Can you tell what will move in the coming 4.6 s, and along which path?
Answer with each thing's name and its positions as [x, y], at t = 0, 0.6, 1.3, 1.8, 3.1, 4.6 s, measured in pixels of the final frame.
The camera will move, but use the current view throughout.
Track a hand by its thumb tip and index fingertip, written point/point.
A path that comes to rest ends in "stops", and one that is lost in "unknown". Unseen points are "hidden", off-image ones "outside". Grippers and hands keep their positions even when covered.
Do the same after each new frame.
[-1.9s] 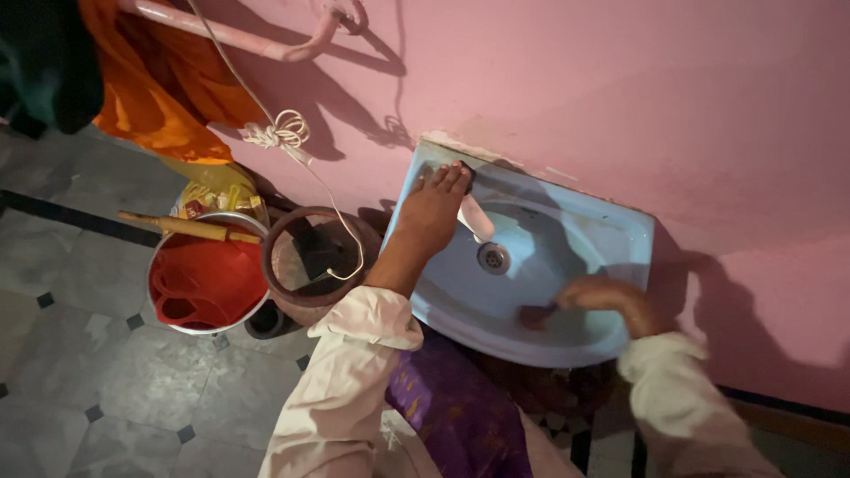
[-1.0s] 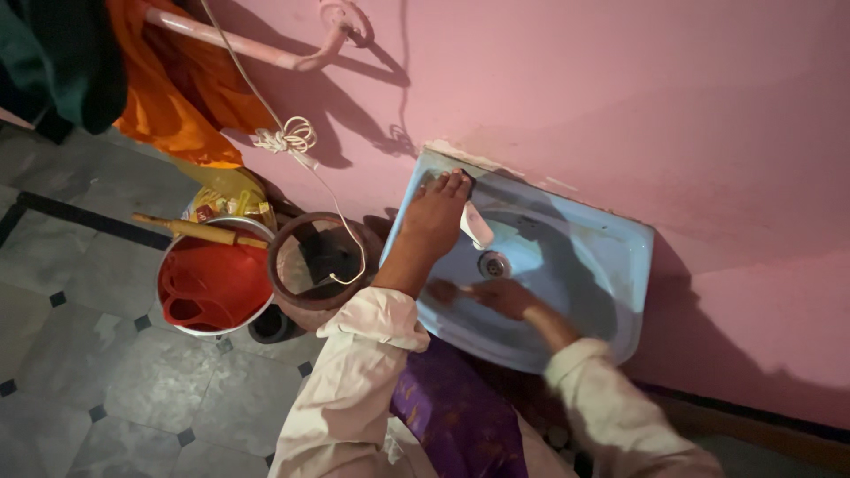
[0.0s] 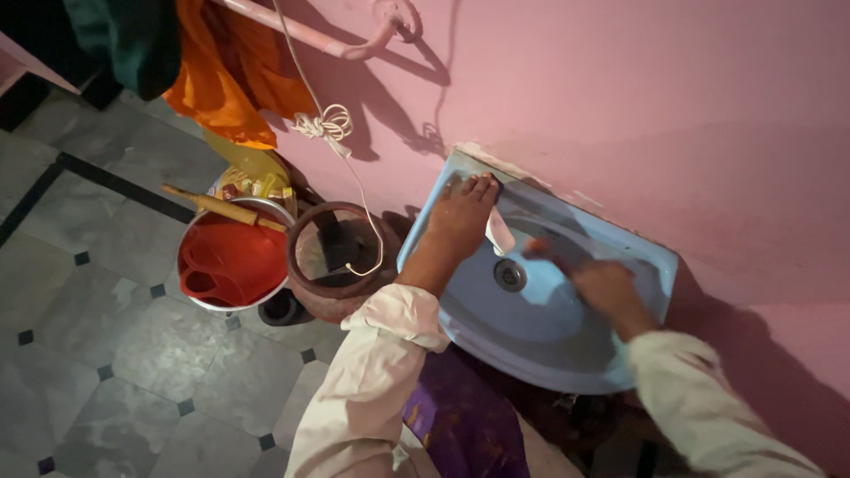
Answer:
small reddish-brown scrubbing brush: [538, 248] [549, 252] [567, 309] [579, 347] [469, 275] [521, 250]
right hand: [577, 277]/[561, 254] [588, 278]/[560, 254] [502, 263]/[500, 260] [604, 341]/[595, 338] [479, 279]/[481, 286] [507, 261]/[506, 263]

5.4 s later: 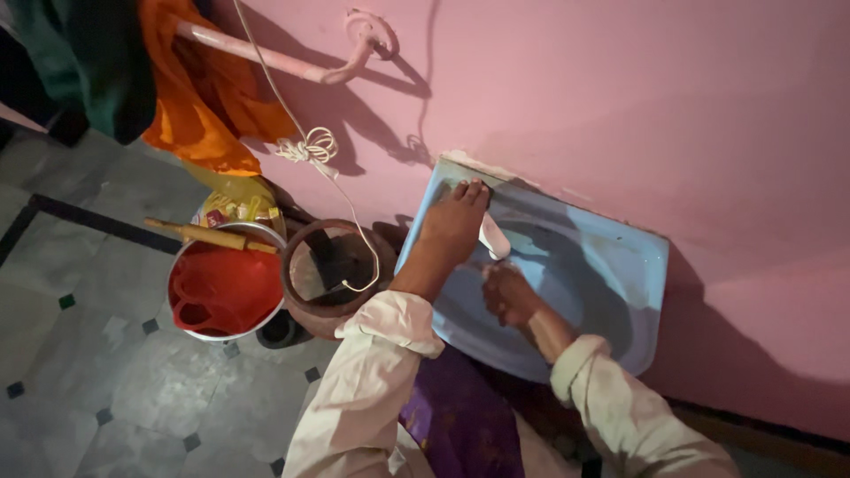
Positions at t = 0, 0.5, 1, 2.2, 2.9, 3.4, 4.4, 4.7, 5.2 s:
small reddish-brown scrubbing brush: [474, 266] [552, 337] [510, 340] [544, 340] [582, 342] [590, 338] [580, 285] [586, 323] [553, 251]
left hand: [470, 222]/[482, 186] [467, 218]/[480, 188] [470, 214]/[474, 203] [475, 219]/[474, 204] [472, 219]/[478, 189] [478, 210]/[480, 213] [486, 204]/[487, 207] stops
right hand: [482, 270]/[478, 274] [570, 326]/[560, 326] [551, 332]/[535, 329] [575, 339]/[560, 332] [605, 351]/[598, 341] [610, 345]/[603, 345] [609, 303]/[601, 289] [604, 323]/[599, 319] [582, 281]/[561, 256]

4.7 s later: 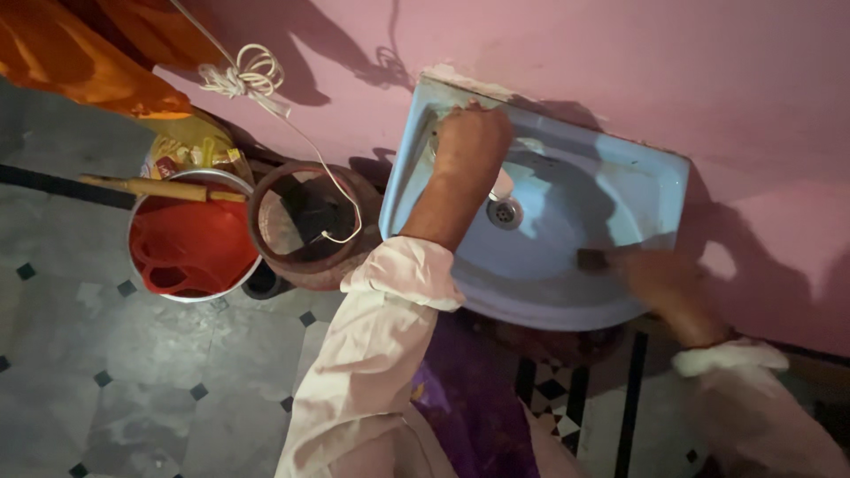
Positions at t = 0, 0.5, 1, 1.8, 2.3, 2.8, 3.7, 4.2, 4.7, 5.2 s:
small reddish-brown scrubbing brush: [595, 260] [558, 184] [520, 184] [512, 271] [564, 273] [536, 265] [483, 271] [538, 282] [566, 273] [585, 259]
left hand: [483, 133]/[485, 136] [486, 136]/[486, 136] [488, 155]/[484, 141] [479, 138]/[484, 133] [476, 132]/[479, 138] [477, 135]/[479, 135] [471, 136]/[475, 138] [473, 135]/[476, 138] [470, 135]/[473, 138] [463, 136]/[467, 134]
right hand: [615, 259]/[609, 255] [592, 216]/[568, 189] [538, 209]/[529, 195] [545, 271]/[535, 265] [592, 278]/[578, 269] [545, 266]/[551, 260] [516, 277]/[501, 271] [577, 302]/[565, 297] [583, 281]/[575, 274] [602, 264]/[603, 262]

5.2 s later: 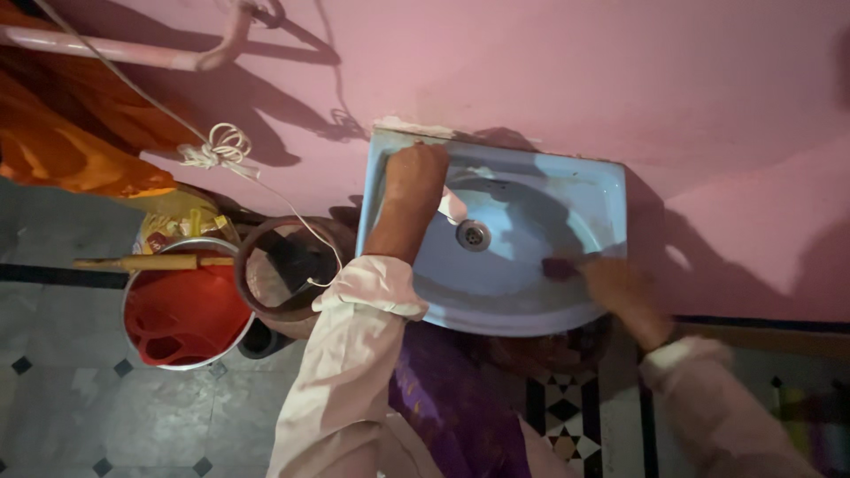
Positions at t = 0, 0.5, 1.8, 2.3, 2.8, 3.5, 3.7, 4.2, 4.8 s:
small reddish-brown scrubbing brush: [560, 268] [543, 228] [478, 231] [498, 294] [375, 248] [521, 288] [500, 292] [419, 227] [482, 207]
left hand: [428, 171]/[432, 169] [429, 170]/[430, 167] [453, 224]/[461, 216] [370, 261]/[366, 247] [361, 259]/[346, 244] [419, 230]/[401, 212] [445, 203]/[412, 186] [463, 168]/[417, 147] [442, 172]/[436, 146]
right hand: [576, 271]/[578, 269] [571, 241]/[569, 243] [485, 234]/[474, 239] [523, 277]/[512, 273] [426, 265]/[413, 254] [542, 267]/[535, 269] [524, 263]/[516, 266] [484, 240]/[469, 230] [502, 211]/[505, 209]

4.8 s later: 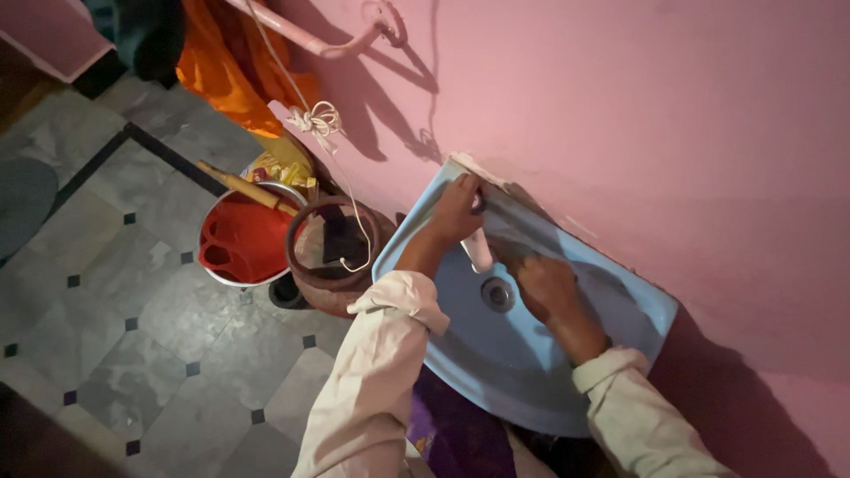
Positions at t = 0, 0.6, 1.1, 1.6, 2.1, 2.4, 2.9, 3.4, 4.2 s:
small reddish-brown scrubbing brush: [502, 260] [473, 273] [556, 374] [458, 336] [489, 351] [507, 360] [467, 340] [454, 318] [472, 238]
black tap knob: [474, 200] [462, 196] [461, 196] [458, 197] [456, 194] [452, 195] [444, 208] stops
left hand: [479, 212]/[482, 188] [472, 233]/[476, 184] [468, 226]/[474, 182] [468, 222]/[472, 186] [466, 220]/[472, 184] [464, 219]/[468, 185] [376, 264]/[368, 227] [370, 279]/[366, 246] [363, 284]/[359, 262]
right hand: [518, 272]/[523, 272] [500, 290]/[507, 292] [581, 364]/[572, 364] [488, 338]/[483, 334] [443, 295]/[440, 294] [537, 353]/[531, 353] [496, 341]/[487, 334] [483, 325]/[477, 314] [511, 272]/[495, 255]

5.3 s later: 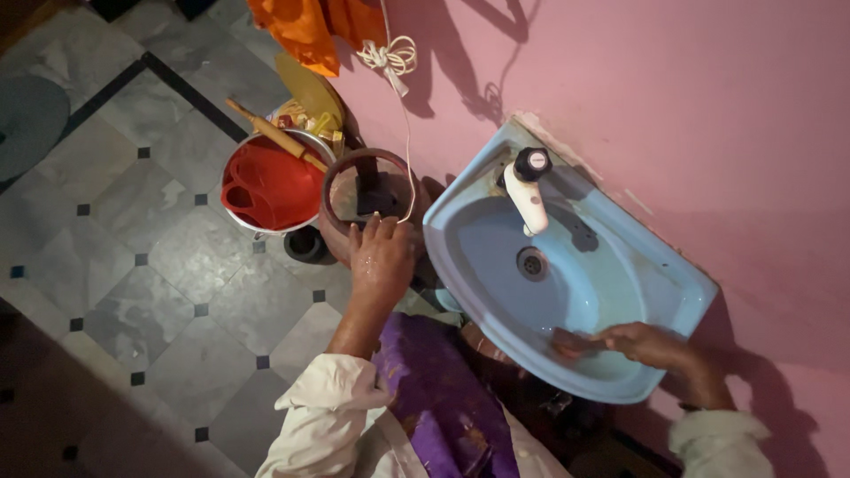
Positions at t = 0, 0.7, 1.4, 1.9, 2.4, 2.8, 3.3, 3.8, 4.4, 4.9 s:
small reddish-brown scrubbing brush: [570, 344] [524, 315] [488, 287] [551, 347] [539, 345] [463, 268] [528, 332] [585, 341] [570, 311] [563, 296]
left hand: [410, 246]/[407, 226] [405, 245]/[401, 224] [401, 234]/[394, 211] [407, 232]/[403, 212] [412, 232]/[409, 212] [412, 236]/[406, 218] [412, 237]/[410, 217] [417, 233]/[418, 212] [417, 239]/[415, 219] [404, 241]/[401, 222]
right hand: [599, 338]/[588, 336] [555, 317]/[551, 316] [513, 300]/[512, 288] [583, 350]/[574, 345] [573, 347]/[560, 340] [494, 280]/[484, 277] [558, 322]/[559, 324] [606, 340]/[601, 336] [592, 324]/[574, 315] [586, 310]/[577, 305]

